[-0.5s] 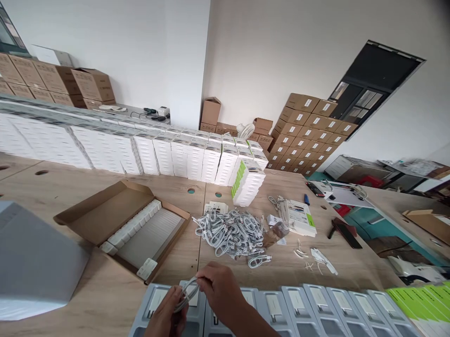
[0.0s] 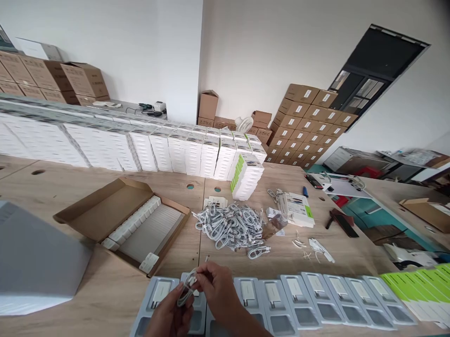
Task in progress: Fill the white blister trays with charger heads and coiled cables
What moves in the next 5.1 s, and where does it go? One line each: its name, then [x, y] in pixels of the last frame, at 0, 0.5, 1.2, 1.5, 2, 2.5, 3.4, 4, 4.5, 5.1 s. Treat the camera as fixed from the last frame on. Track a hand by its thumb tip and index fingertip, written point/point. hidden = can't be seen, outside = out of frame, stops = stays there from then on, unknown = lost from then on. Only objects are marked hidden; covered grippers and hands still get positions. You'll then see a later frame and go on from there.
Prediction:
coiled white cable: [188, 288] [189, 284] [190, 288] [188, 290] [188, 294] [160, 319] [158, 325] [160, 323] [162, 319] hidden
coiled white cable: hidden hidden hidden hidden hidden hidden hidden hidden [224, 245] [197, 279]
left hand: [186, 281]/[192, 290] [187, 291]/[188, 279] [190, 290]/[193, 281] [192, 290]/[194, 295] [189, 293]/[196, 293] [156, 325]/[167, 308] outside/[158, 333] outside/[160, 322] [164, 308]/[167, 302] [196, 294]/[190, 305]
right hand: [198, 275]/[194, 280] [210, 282]/[204, 262] [206, 284]/[207, 289] [199, 280]/[197, 288] [198, 288]/[198, 275] [195, 312]/[192, 298] [198, 313]/[194, 305] [219, 269]/[218, 260] [220, 242]/[220, 244] [209, 281]/[201, 269]

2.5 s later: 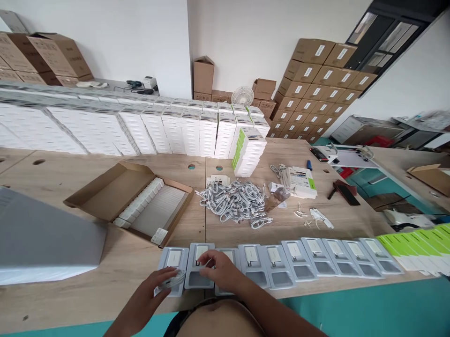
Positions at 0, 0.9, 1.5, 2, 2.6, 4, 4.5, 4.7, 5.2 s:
coiled white cable: hidden hidden hidden [227, 218] [203, 248] [197, 259] [196, 249] [196, 251] [197, 255]
left hand: [170, 284]/[179, 271] [165, 301]/[174, 289] [166, 298]/[175, 281] [175, 272]/[178, 267] [202, 259]/[198, 268] [193, 254]/[195, 266] [193, 254]/[193, 246] [195, 256]/[192, 244] [195, 254]/[199, 253]
right hand: [203, 273]/[200, 263] [206, 274]/[202, 268] [223, 238]/[222, 231] [223, 216]/[223, 218] [214, 249]/[206, 239] [202, 249]/[201, 257] [208, 253]/[206, 245] [210, 247]/[206, 237] [209, 250]/[210, 254]

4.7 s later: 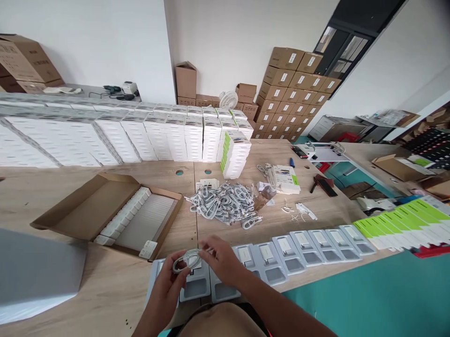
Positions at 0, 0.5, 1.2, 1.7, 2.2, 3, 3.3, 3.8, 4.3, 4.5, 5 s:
coiled white cable: [188, 261] [189, 265] [187, 269] [196, 284] [197, 289] [199, 287] [202, 288] stops
coiled white cable: hidden hidden hidden hidden hidden [227, 220] [223, 223] [198, 270] [194, 277] [192, 276] [192, 270]
left hand: [187, 266]/[184, 254] [187, 264]/[191, 263] [188, 267]/[192, 263] [192, 281]/[194, 283] [186, 299]/[193, 298] [194, 299]/[198, 294] [199, 297]/[199, 294] [199, 261]/[203, 270] [195, 265]/[200, 270] [193, 263]/[199, 269] [193, 261]/[198, 267]
right hand: [202, 255]/[198, 245] [202, 258]/[203, 262] [195, 258]/[195, 261] [202, 284]/[199, 278] [206, 289]/[203, 289] [227, 220]/[228, 220] [225, 222]/[224, 225] [219, 255]/[217, 249] [209, 264]/[211, 265] [201, 262]/[201, 264] [199, 266]/[196, 260]

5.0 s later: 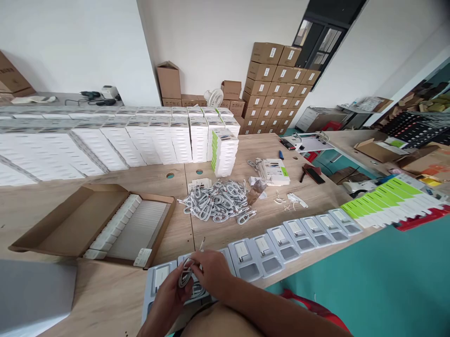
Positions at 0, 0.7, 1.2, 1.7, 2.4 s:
coiled white cable: [187, 272] [188, 271] [190, 270] [196, 273] [223, 285]
left hand: [186, 263]/[192, 268] [183, 265]/[187, 277] [187, 266]/[190, 277] [193, 270]/[194, 281] [218, 290]/[216, 287]
right hand: [194, 267]/[190, 262] [198, 257]/[194, 259] [197, 258]/[194, 262] [202, 272]/[200, 261] [231, 285]/[232, 288]

